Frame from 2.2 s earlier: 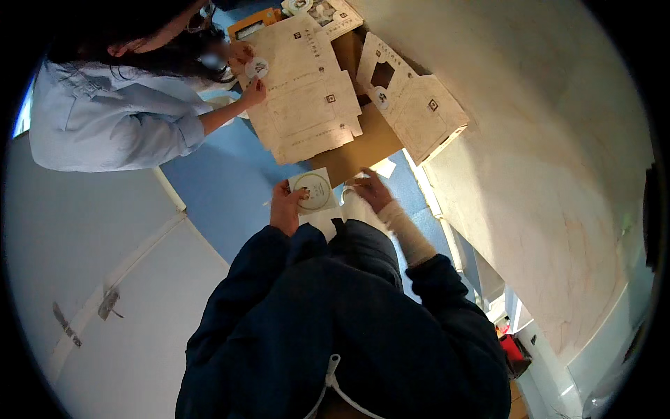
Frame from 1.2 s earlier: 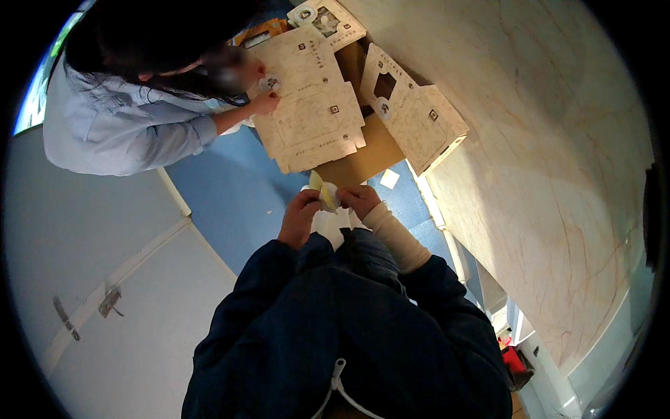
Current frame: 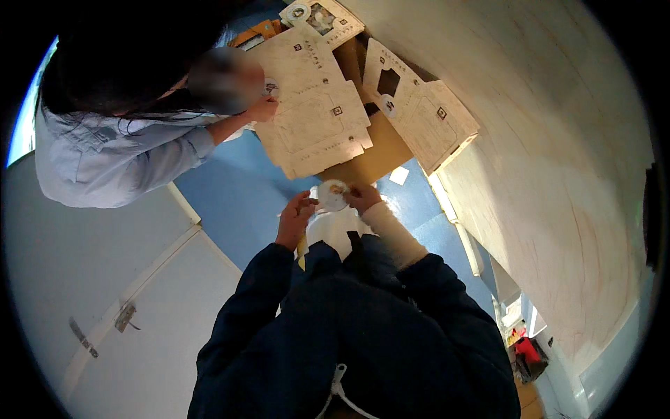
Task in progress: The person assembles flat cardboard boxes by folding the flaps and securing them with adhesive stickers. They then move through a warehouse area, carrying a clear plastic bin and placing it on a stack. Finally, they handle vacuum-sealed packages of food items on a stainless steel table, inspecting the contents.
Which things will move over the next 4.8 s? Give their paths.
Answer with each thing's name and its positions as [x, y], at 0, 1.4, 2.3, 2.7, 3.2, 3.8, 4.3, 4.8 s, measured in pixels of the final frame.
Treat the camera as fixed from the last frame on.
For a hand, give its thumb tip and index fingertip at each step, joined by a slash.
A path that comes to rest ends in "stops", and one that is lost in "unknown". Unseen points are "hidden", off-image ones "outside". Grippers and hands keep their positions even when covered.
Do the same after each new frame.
round white sticker: [333, 195] [376, 212] [389, 217] [397, 206] [397, 235] [432, 294] [458, 291] [450, 293]
yellow sticker backing paper: [301, 247] hidden [266, 172] [260, 239] [266, 258] [278, 292] [247, 254] [249, 234]
flat printed cardboard box blank: hidden hidden [313, 113] [314, 158] [356, 188] [338, 176] [346, 183] [378, 161]
left hand: [311, 207]/[310, 198] [279, 163]/[276, 152] [275, 148]/[274, 151] [272, 200]/[273, 196] [311, 201]/[316, 210] [290, 271]/[299, 253] [254, 196]/[253, 207] [264, 168]/[281, 165]
right hand: [344, 195]/[348, 194] [383, 214]/[383, 215] [396, 220]/[395, 220] [403, 212]/[400, 209] [404, 245]/[402, 236] [439, 303]/[442, 286] [456, 295]/[461, 284] [449, 297]/[454, 288]

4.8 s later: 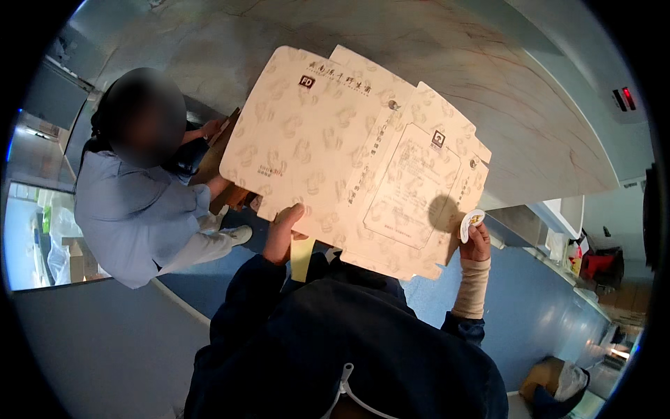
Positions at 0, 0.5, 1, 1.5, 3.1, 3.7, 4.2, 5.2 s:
round white sticker: [471, 224] [489, 205] [369, 198] [365, 200] [358, 200] [349, 204] [334, 189] [346, 211]
yellow sticker backing paper: [301, 259] [281, 255] [321, 262] [324, 258] [322, 259] hidden hidden hidden
flat printed cardboard box blank: [358, 162] [362, 160] [370, 155] [370, 154] [376, 159] [374, 159] [381, 144] [367, 149]
left hand: [292, 204]/[301, 201] [292, 194]/[307, 187] [318, 202]/[340, 197] [324, 205]/[341, 202] [322, 206]/[340, 201] [309, 219]/[322, 212] [328, 179]/[341, 181] [312, 210]/[328, 200]
right hand: [473, 227]/[470, 219] [492, 213]/[494, 204] [384, 206]/[385, 208] [378, 198]/[378, 195] [372, 199]/[377, 189] [359, 201]/[363, 179] [346, 184]/[350, 177] [347, 179]/[350, 147]

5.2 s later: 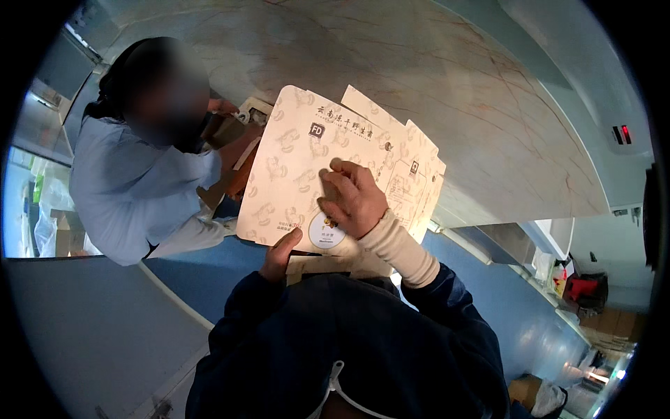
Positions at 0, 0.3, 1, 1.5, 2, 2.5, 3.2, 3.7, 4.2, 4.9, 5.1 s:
round white sticker: [327, 230] [326, 236] [345, 237] [341, 233] [335, 226] [336, 230] [313, 215] [288, 219] [286, 228] [278, 223] [274, 228]
yellow sticker backing paper: hidden hidden hidden hidden hidden hidden [302, 272] [278, 281] [277, 290] [264, 288] [257, 294]
flat printed cardboard box blank: [349, 176] [333, 175] [332, 175] [331, 179] [329, 192] [337, 191] [311, 190] [300, 194] [289, 191] [277, 196] [279, 197]
small cardboard window cutout: hidden hidden [337, 193] [335, 187] [354, 162] [371, 174] [413, 172] hidden hidden hidden hidden
left hand: [297, 229]/[311, 221] [312, 235]/[322, 224] [334, 246]/[342, 242] [333, 249]/[335, 245] [327, 240]/[326, 213] [319, 238]/[323, 217] [300, 235]/[305, 229] [269, 232]/[274, 212] [262, 231]/[270, 214] [236, 224]/[252, 206] [230, 225]/[250, 208]
right hand: [329, 202]/[332, 174] [316, 214]/[331, 172] [330, 213]/[337, 175] [326, 214]/[335, 177] [380, 180]/[373, 162] [395, 197]/[390, 181] [444, 186]/[441, 175] [396, 217]/[391, 201] [310, 228]/[293, 218] [301, 198]/[287, 187] [296, 198]/[283, 187]

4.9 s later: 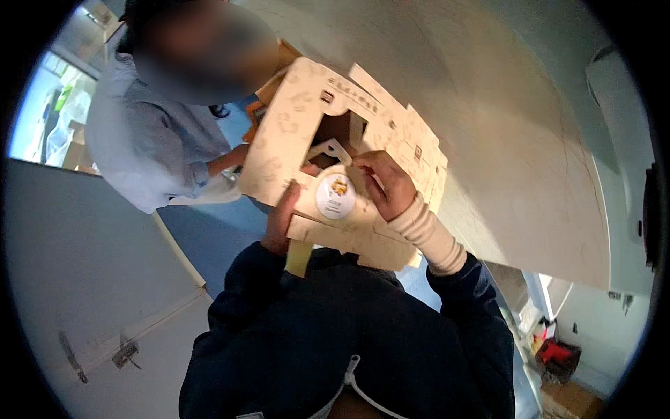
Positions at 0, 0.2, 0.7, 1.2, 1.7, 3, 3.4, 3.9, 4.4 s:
round white sticker: [336, 196] [335, 198] [334, 199] [322, 211] [330, 205] hidden hidden hidden hidden
yellow sticker backing paper: [298, 258] [295, 261] [292, 259] [282, 260] [290, 259] hidden hidden hidden [334, 245]
flat printed cardboard box blank: [345, 168] [351, 169] [350, 166] [345, 173] [350, 169] [353, 169] [356, 161] [349, 179] [335, 157]
left hand: [292, 182]/[313, 170] [291, 180]/[314, 170] [292, 181]/[316, 173] [286, 184]/[308, 176] [291, 185]/[310, 173] [351, 219]/[350, 201] [353, 215]/[350, 204] [350, 219]/[346, 207] [334, 190]/[339, 187]
right hand: [369, 178]/[361, 163] [365, 177]/[358, 162] [352, 183]/[345, 170] [326, 198]/[309, 183] [334, 198]/[328, 187] [352, 217]/[352, 216] [351, 217]/[351, 222] [351, 224]/[350, 226] [346, 198]/[347, 202]

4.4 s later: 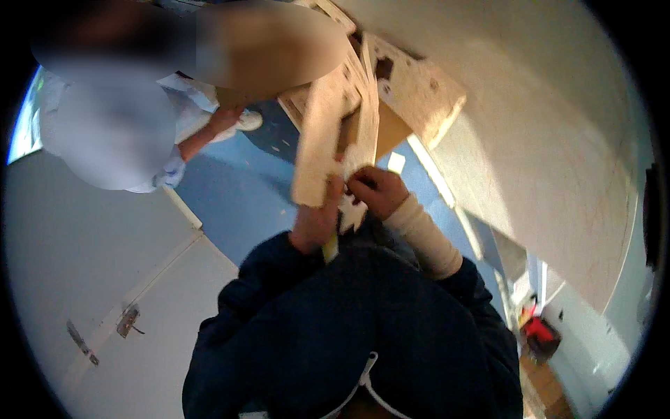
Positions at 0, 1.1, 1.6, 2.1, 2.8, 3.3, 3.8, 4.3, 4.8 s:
round white sticker: hidden [315, 186] [310, 167] hidden hidden hidden hidden hidden hidden
yellow sticker backing paper: [331, 248] [282, 264] hidden hidden [292, 243] [291, 242] [275, 223] [285, 233] [302, 213]
flat printed cardboard box blank: [340, 131] [334, 139] [321, 112] [369, 190] [421, 145] [380, 187] [337, 212] [343, 186] [375, 129]
left hand: [336, 180]/[343, 172] [246, 186]/[274, 164] [287, 197]/[290, 167] [357, 237]/[370, 212] [301, 238]/[306, 233] [298, 226]/[306, 213] [276, 200]/[294, 198] [299, 209]/[313, 186] [295, 187]/[305, 189]
right hand: [351, 185]/[351, 186] [301, 235]/[275, 216] [355, 211]/[356, 162] [418, 230]/[410, 216] [461, 238]/[462, 214] [455, 236]/[453, 223] [420, 263]/[409, 259] [432, 239]/[427, 226] [450, 202]/[447, 194]

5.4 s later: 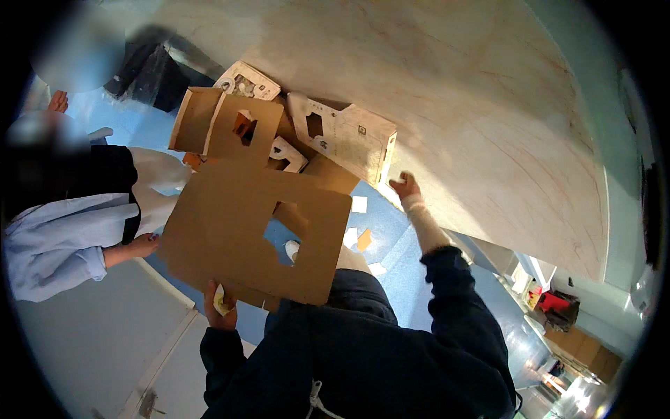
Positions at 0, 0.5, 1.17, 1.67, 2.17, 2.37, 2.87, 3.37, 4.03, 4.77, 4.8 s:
yellow sticker backing paper: [222, 301] [213, 310] [200, 323] [183, 318] [247, 355] [249, 359] [255, 368] [244, 362] [225, 350] [264, 311] [265, 309]
flat printed cardboard box blank: [256, 233] [246, 229] [233, 244] [237, 261] [288, 325] [295, 324] [293, 337] [303, 327] [238, 215] [234, 235] [234, 233]
folded cardboard box with open lid: [345, 136] [359, 136] [337, 189] [329, 184] [326, 192] stops
left hand: [212, 282]/[217, 276] [199, 292]/[207, 279] [187, 306]/[193, 293] [180, 298]/[187, 289] [248, 350]/[253, 346] [266, 344]/[268, 343] [250, 361]/[255, 351] [263, 350]/[260, 331] [208, 350]/[213, 332] [255, 305]/[257, 295] [255, 304]/[258, 294]
right hand: [390, 181]/[402, 173] [382, 163]/[392, 159] [317, 241]/[320, 234] [300, 175]/[299, 182] [303, 273]/[305, 268] [313, 294]/[314, 287] [325, 303]/[315, 305] [343, 292]/[344, 294] [268, 197]/[267, 189] [203, 199]/[201, 177] [202, 199]/[200, 176]

